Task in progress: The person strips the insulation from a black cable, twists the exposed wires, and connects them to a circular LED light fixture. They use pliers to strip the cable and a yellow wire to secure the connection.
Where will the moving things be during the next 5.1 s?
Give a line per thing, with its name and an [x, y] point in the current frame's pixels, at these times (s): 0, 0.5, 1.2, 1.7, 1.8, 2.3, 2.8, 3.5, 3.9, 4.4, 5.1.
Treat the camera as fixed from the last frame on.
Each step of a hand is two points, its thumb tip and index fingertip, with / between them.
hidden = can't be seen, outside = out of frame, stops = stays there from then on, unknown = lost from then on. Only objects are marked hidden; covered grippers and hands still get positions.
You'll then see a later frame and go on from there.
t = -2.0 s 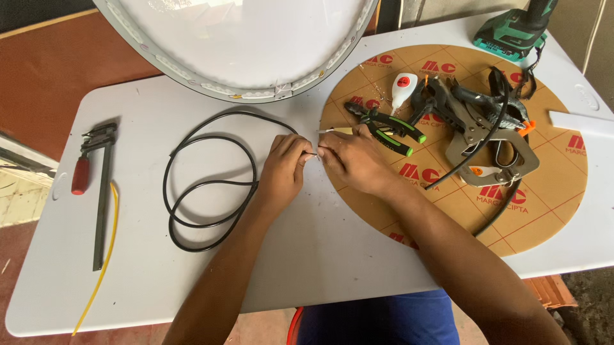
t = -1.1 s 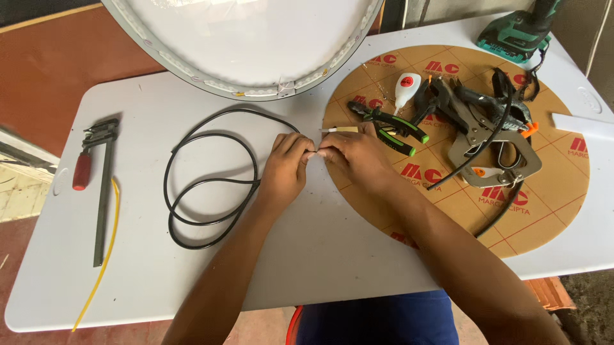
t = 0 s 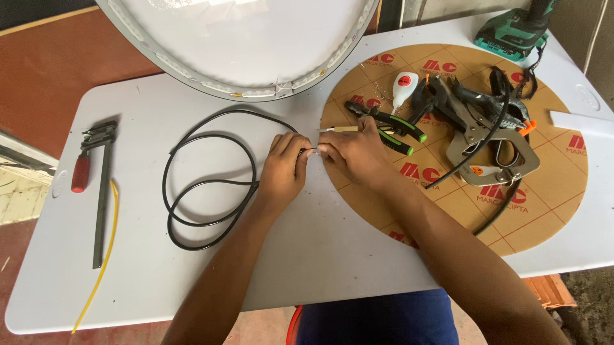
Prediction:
left hand: [309, 149]/[309, 153] [306, 147]/[305, 149] [307, 142]/[307, 143] [302, 144]/[298, 139] [302, 143]/[293, 134] [299, 144]/[308, 139] [309, 144]/[311, 144] [297, 139]/[298, 146] [302, 142]/[303, 147] [294, 139]/[296, 143] [299, 141]/[298, 147]
right hand: [322, 146]/[324, 146] [318, 150]/[317, 140] [321, 135]/[320, 130] [312, 153]/[314, 143] [314, 149]/[316, 145] [312, 147]/[316, 145] [315, 142]/[318, 143] [313, 150]/[308, 136] [311, 147]/[309, 146] [308, 148]/[309, 135] [315, 143]/[310, 149]

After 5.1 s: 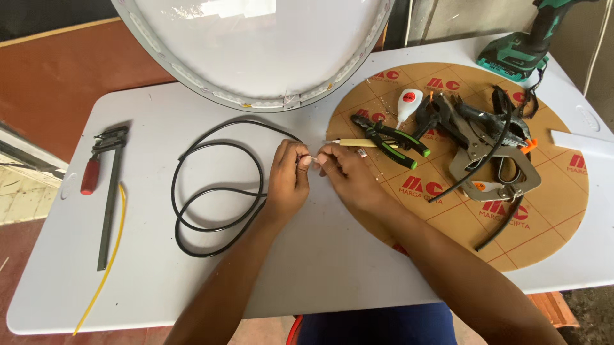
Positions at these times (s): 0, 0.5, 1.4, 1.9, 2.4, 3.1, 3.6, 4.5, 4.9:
left hand: [307, 153]/[306, 159] [308, 155]/[308, 160] [313, 161]/[317, 164] stops
right hand: [322, 155]/[317, 161] [317, 157]/[314, 156] [322, 154]/[323, 150] [322, 156]/[323, 149] [321, 156]/[322, 152] [322, 156]/[323, 152] [325, 162]/[327, 157] [319, 160]/[322, 149] [322, 156]/[324, 159]

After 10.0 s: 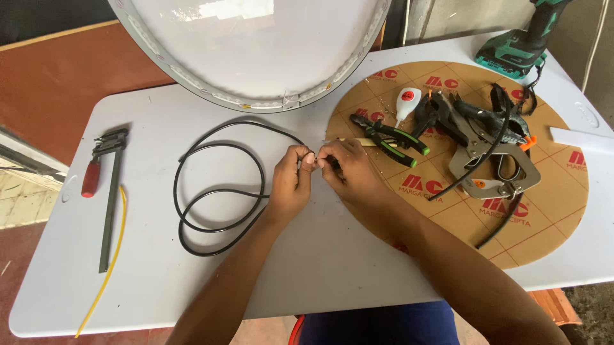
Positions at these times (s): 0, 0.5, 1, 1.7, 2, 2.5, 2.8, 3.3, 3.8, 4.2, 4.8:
left hand: [310, 153]/[313, 160] [312, 155]/[311, 157] [305, 153]/[308, 161] [295, 148]/[301, 150] [308, 152]/[312, 160] [295, 150]/[305, 159] [304, 153]/[307, 160] [305, 151]/[303, 159] stops
right hand: [320, 163]/[320, 157] [320, 163]/[321, 160] [316, 165]/[316, 154] [319, 156]/[318, 154] [319, 157]/[318, 155] [315, 168]/[320, 166] [324, 157]/[319, 168] [322, 165]/[321, 146] [316, 161]/[319, 157] [314, 162]/[314, 175] [317, 167]/[318, 157]

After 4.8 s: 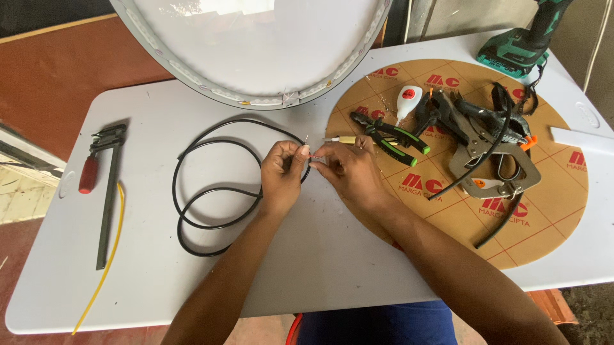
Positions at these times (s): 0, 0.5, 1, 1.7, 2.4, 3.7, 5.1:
left hand: [305, 147]/[303, 153] [308, 152]/[307, 156] [308, 150]/[295, 143] [305, 147]/[289, 144] [312, 149]/[292, 146] [312, 153]/[290, 147] [312, 151]/[289, 150]
right hand: [316, 164]/[318, 155] [322, 151]/[321, 161] [318, 161]/[321, 148] [318, 159]/[325, 147] [324, 161]/[320, 144] [321, 148]/[324, 154] [323, 155]/[320, 159]

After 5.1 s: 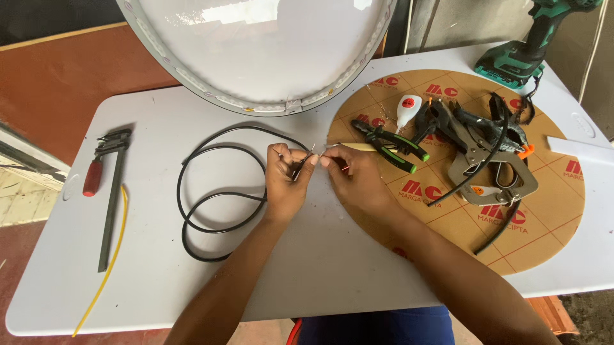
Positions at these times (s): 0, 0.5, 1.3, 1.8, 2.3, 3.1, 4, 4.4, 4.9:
right hand: [325, 160]/[322, 164] [323, 163]/[327, 153] [317, 166]/[327, 153] [323, 160]/[321, 161] [320, 164]/[327, 157] [321, 165]/[327, 153] [323, 160]/[323, 155] [323, 157]/[326, 148] [381, 167]/[390, 137]

